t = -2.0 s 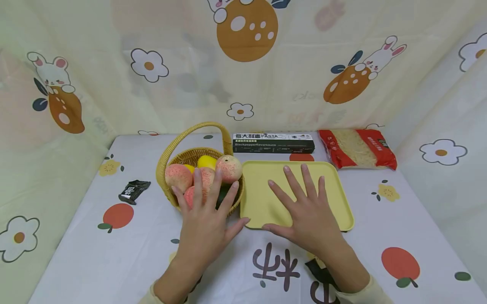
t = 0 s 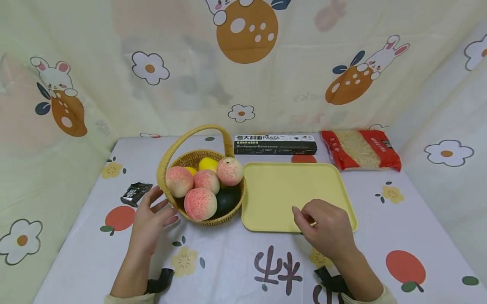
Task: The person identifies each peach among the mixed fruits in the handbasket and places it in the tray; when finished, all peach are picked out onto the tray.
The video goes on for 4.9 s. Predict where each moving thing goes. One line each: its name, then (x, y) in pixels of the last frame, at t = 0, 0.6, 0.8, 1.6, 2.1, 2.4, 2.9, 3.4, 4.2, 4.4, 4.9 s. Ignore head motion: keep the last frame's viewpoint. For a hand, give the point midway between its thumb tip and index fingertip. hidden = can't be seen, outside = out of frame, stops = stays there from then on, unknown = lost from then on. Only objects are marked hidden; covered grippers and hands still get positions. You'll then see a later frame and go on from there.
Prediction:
right hand: (305, 215) (305, 214) (304, 214) (289, 189) (262, 173) (247, 172) (234, 173) (228, 176) (227, 179) stops

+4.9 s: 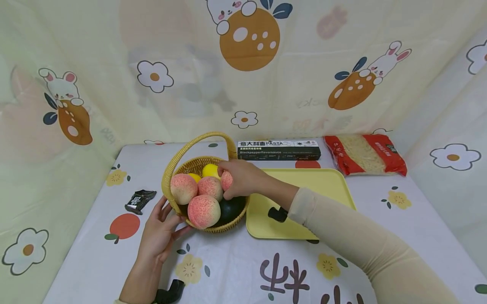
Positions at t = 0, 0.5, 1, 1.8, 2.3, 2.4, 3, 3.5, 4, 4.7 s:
pink and cream peach: (232, 179) (232, 180) (246, 178) (275, 174) (265, 176) (263, 177) (264, 177) (265, 177) (267, 177) (271, 175)
right hand: (232, 186) (233, 185) (245, 181) (272, 176) (262, 179) (261, 180) (261, 181) (264, 176) (273, 173) (288, 187)

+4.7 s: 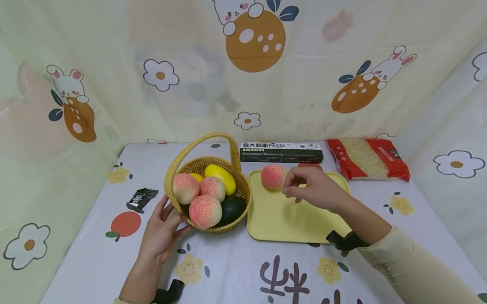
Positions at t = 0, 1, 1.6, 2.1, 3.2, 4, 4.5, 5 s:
pink and cream peach: (205, 212) (205, 212) (203, 213) (204, 216) (206, 218) (233, 206) (290, 203) (318, 188)
right hand: (290, 189) (213, 218) (204, 222) (205, 223) (207, 223) (232, 209) (284, 203) (313, 187)

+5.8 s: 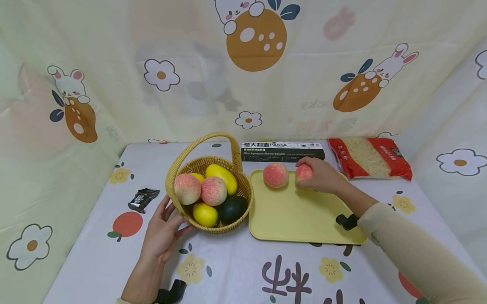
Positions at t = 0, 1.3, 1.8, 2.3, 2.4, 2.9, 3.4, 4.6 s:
right hand: (302, 175) (313, 172) (330, 183) (304, 201) (294, 198) (234, 186) (201, 188) (189, 199)

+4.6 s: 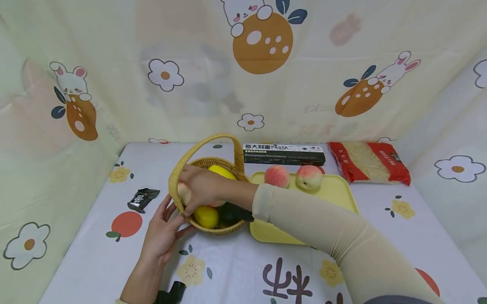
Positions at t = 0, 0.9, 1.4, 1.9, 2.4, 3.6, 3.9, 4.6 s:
pink and cream peach: (187, 192) (192, 192) (209, 194) (244, 193) (293, 194) (344, 188) (337, 188) (336, 192)
right hand: (191, 200) (194, 196) (211, 199) (244, 196) (289, 196) (338, 186) (332, 186) (331, 189)

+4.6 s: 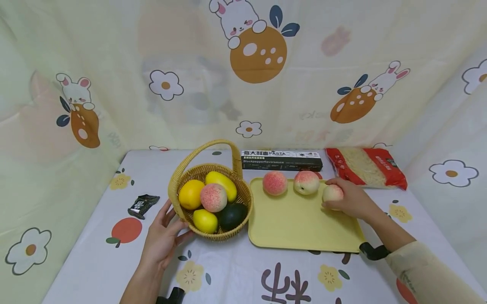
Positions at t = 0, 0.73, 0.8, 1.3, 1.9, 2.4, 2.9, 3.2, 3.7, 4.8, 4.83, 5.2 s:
right hand: (328, 193) (328, 194) (329, 194) (349, 192) (309, 196) (244, 191) (216, 199) (212, 205) stops

